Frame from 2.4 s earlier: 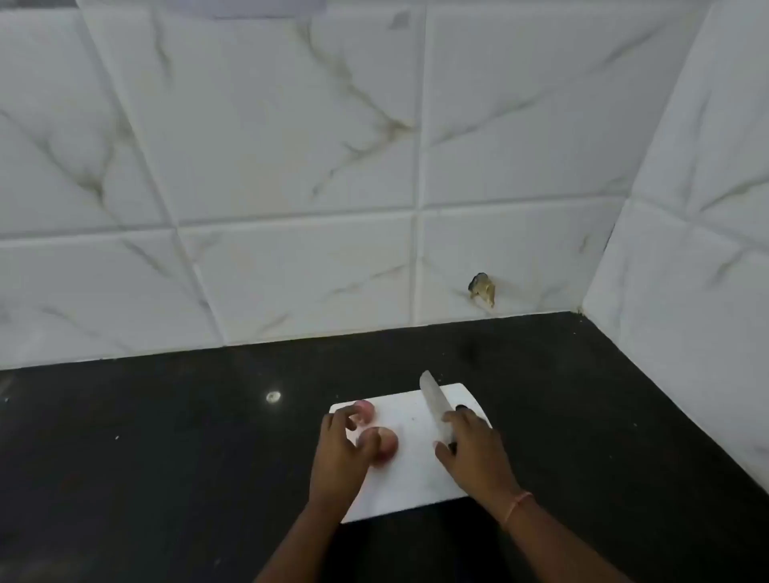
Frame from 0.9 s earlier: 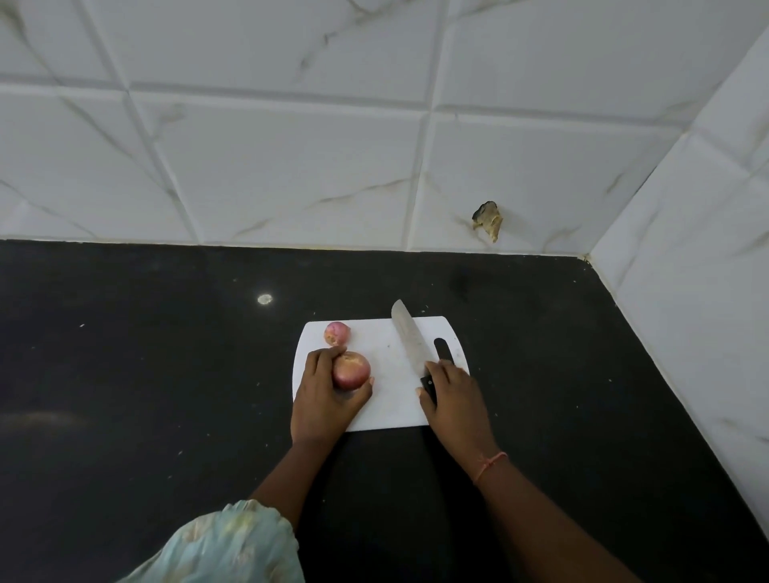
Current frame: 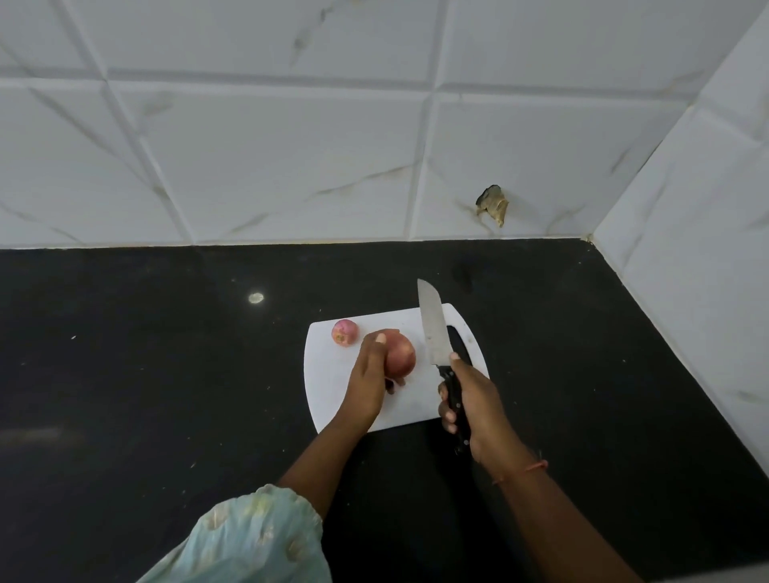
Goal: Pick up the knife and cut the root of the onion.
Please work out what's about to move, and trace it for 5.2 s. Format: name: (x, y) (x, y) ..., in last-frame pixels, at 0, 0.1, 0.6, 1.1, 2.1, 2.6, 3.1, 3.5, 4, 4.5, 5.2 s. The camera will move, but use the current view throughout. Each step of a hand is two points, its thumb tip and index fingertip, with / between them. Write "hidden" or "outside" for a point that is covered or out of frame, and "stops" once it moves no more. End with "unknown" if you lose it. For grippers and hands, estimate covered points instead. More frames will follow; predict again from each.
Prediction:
kitchen knife with black handle: (441, 355) (446, 351) (434, 351) (430, 349) (428, 348) (425, 344) (427, 346) (425, 340) (430, 356) (431, 365) (435, 351)
large red onion: (395, 355) (403, 348) (397, 347) (396, 338) (400, 339) stops
left hand: (376, 334)/(397, 336) (403, 338)/(399, 327) (408, 345)/(388, 330) (402, 332)/(395, 328) (412, 333)/(395, 323) (409, 332)/(393, 322) (415, 334)/(398, 323) (412, 333)/(395, 323) (417, 334)/(398, 322) (405, 332)/(395, 323) (408, 337)/(399, 322)
right hand: (449, 361)/(437, 375) (444, 367)/(439, 372) (439, 367)/(441, 365) (433, 363)/(432, 366) (434, 359)/(443, 365) (431, 354)/(440, 360) (431, 360)/(440, 367) (430, 353)/(438, 363) (435, 371)/(443, 377) (436, 379)/(445, 388) (438, 367)/(446, 376)

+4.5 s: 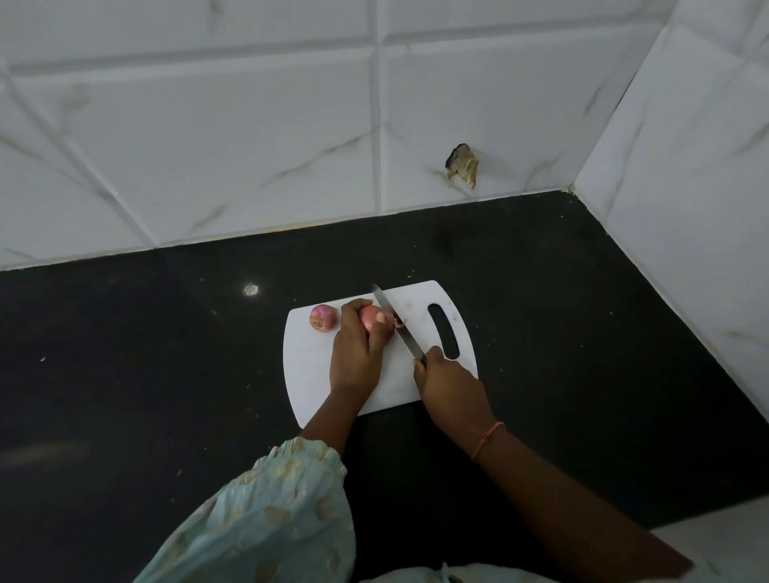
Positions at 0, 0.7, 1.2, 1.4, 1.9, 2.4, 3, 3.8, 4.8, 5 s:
kitchen knife with black handle: (411, 343) (411, 329) (408, 334) (407, 333) (400, 330) (413, 336) (408, 330) (404, 326) (406, 348) (408, 343)
right hand: (417, 357)/(428, 364) (415, 345)/(425, 353) (411, 345)/(420, 353) (412, 344)/(420, 351) (400, 343)/(411, 351) (418, 351)/(431, 359) (414, 349)/(426, 360) (407, 341)/(417, 349) (408, 365)/(419, 375) (414, 357)/(427, 366)

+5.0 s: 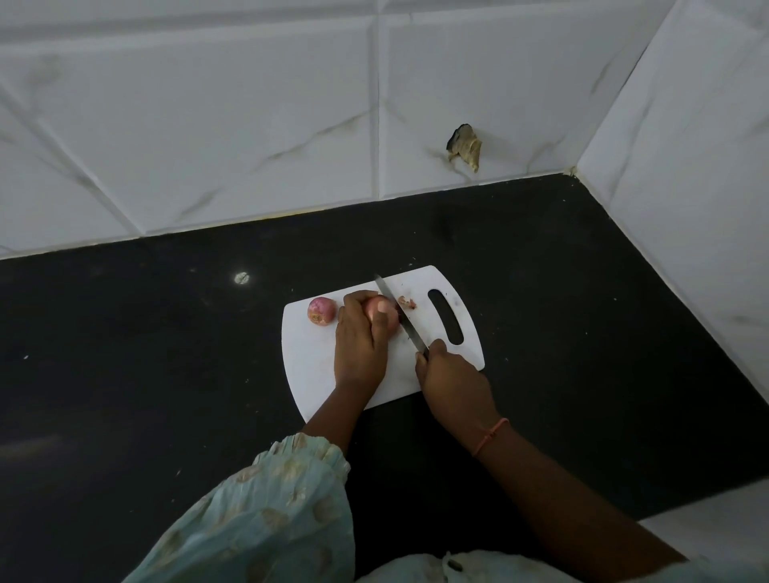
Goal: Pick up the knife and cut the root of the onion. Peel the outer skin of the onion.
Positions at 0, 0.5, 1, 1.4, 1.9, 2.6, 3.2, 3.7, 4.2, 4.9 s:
kitchen knife with black handle: (412, 333) (435, 317) (425, 332) (414, 332) (405, 323) (415, 334) (435, 331) (383, 344) stops
large red onion: (381, 315) (378, 316) (382, 319) (378, 315) (379, 313) (379, 312) (376, 316) (382, 338) (373, 339) (370, 347)
left hand: (379, 304)/(375, 297) (375, 306)/(372, 297) (393, 318)/(381, 303) (386, 306)/(378, 299) (385, 305)/(379, 300) (385, 303)/(379, 299) (375, 310)/(376, 300) (375, 306)/(389, 311) (339, 295)/(364, 307) (374, 332)/(368, 326)
right hand: (420, 348)/(432, 357) (430, 330)/(440, 338) (421, 341)/(433, 352) (417, 340)/(427, 348) (410, 334)/(420, 338) (422, 344)/(433, 351) (432, 342)/(444, 340) (401, 318)/(407, 293) (392, 319)/(390, 315) (409, 334)/(404, 332)

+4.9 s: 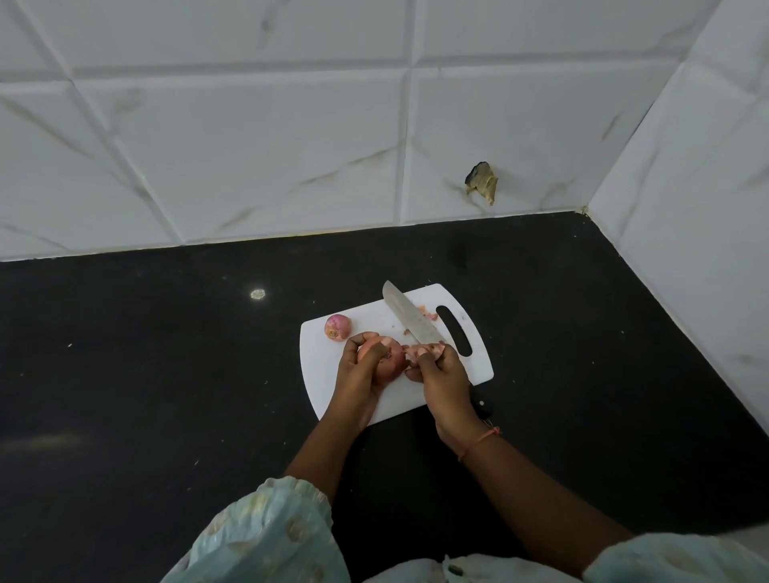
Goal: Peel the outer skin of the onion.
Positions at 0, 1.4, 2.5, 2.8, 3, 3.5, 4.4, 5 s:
large red onion: (383, 358) (378, 356) (370, 352) (370, 353) (357, 349) (361, 353) (380, 346) (396, 356)
left hand: (388, 345)/(383, 338) (366, 327)/(382, 333) (350, 332)/(391, 339) (363, 337)/(397, 345) (341, 332)/(389, 350) (341, 334)/(379, 342) (358, 329)/(407, 351) (370, 343)/(395, 398)
right hand: (421, 349)/(416, 347) (376, 370)/(386, 360) (372, 359)/(376, 319) (383, 351)/(384, 346) (397, 342)/(399, 334) (379, 352)/(378, 324) (383, 341)/(380, 319) (410, 327)/(399, 330)

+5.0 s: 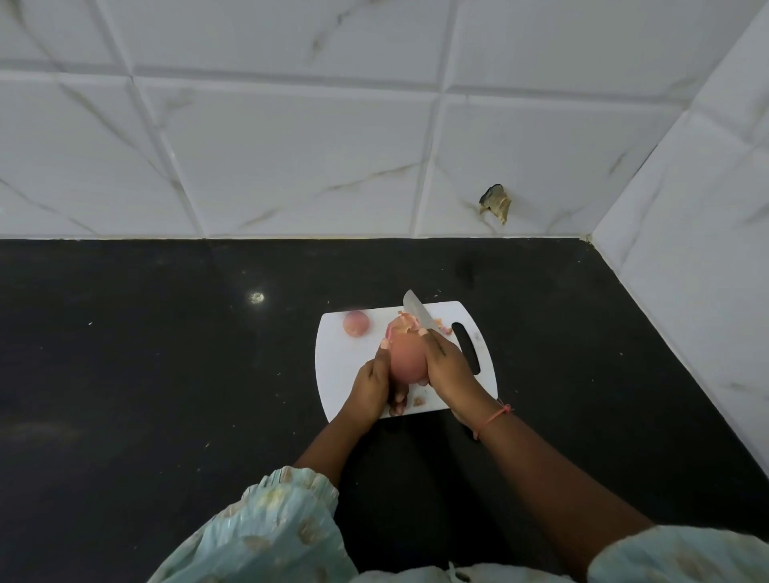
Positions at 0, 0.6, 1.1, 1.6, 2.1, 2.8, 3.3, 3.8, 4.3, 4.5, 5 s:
kitchen knife with black handle: (423, 316) (423, 316) (423, 316) (423, 316) (423, 316) (450, 350) (435, 355) (431, 354) stops
large red onion: (407, 357) (395, 357) (396, 357) (399, 359) (394, 354) (389, 347) (389, 346) (388, 345) (388, 347) stops
left hand: (384, 342)/(405, 396) (372, 337)/(415, 367) (379, 333)/(400, 347) (381, 342)/(395, 343) (380, 334)/(392, 340) (383, 342)/(400, 345) (388, 326)/(394, 338) (389, 332)/(388, 328) (391, 337)/(388, 326) (400, 340)/(392, 333) (403, 349)/(392, 335)

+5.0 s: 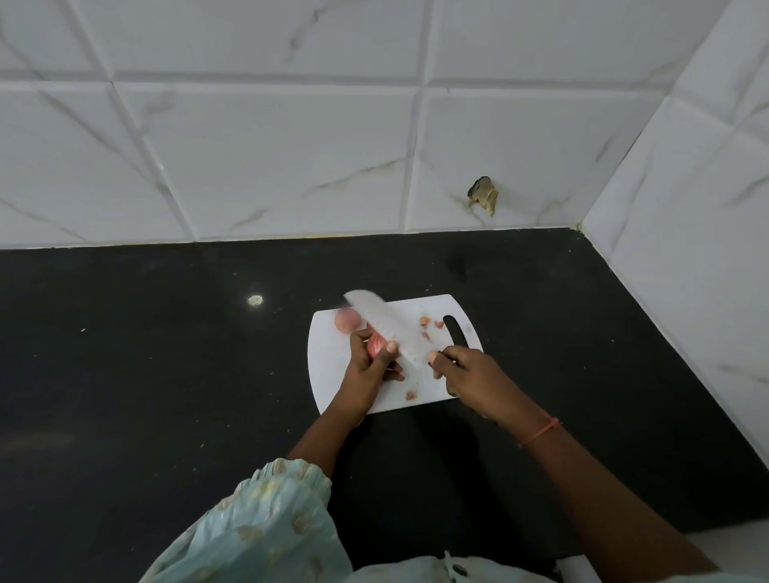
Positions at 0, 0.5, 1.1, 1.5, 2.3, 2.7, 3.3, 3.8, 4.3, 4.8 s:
kitchen knife with black handle: (413, 347) (426, 340) (413, 344) (412, 348) (429, 342) (404, 309) stops
large red onion: (381, 346) (384, 345) (381, 346) (381, 345) (378, 353) (384, 358) stops
left hand: (394, 343)/(383, 331) (390, 344)/(382, 330) (389, 341)/(382, 326) (392, 341)/(384, 325) (351, 326)/(396, 340) (362, 321)/(406, 330) (360, 329)/(398, 340) (363, 341)/(379, 337) (365, 334)/(391, 336) (366, 335)/(395, 341)
right hand: (433, 353)/(438, 375) (438, 352)/(447, 367) (427, 352)/(434, 375) (428, 353)/(434, 379) (437, 353)/(444, 338) (383, 338)/(383, 336) (416, 322)/(416, 328) (431, 326)/(426, 326) (399, 347)/(396, 333) (412, 345)/(407, 347)

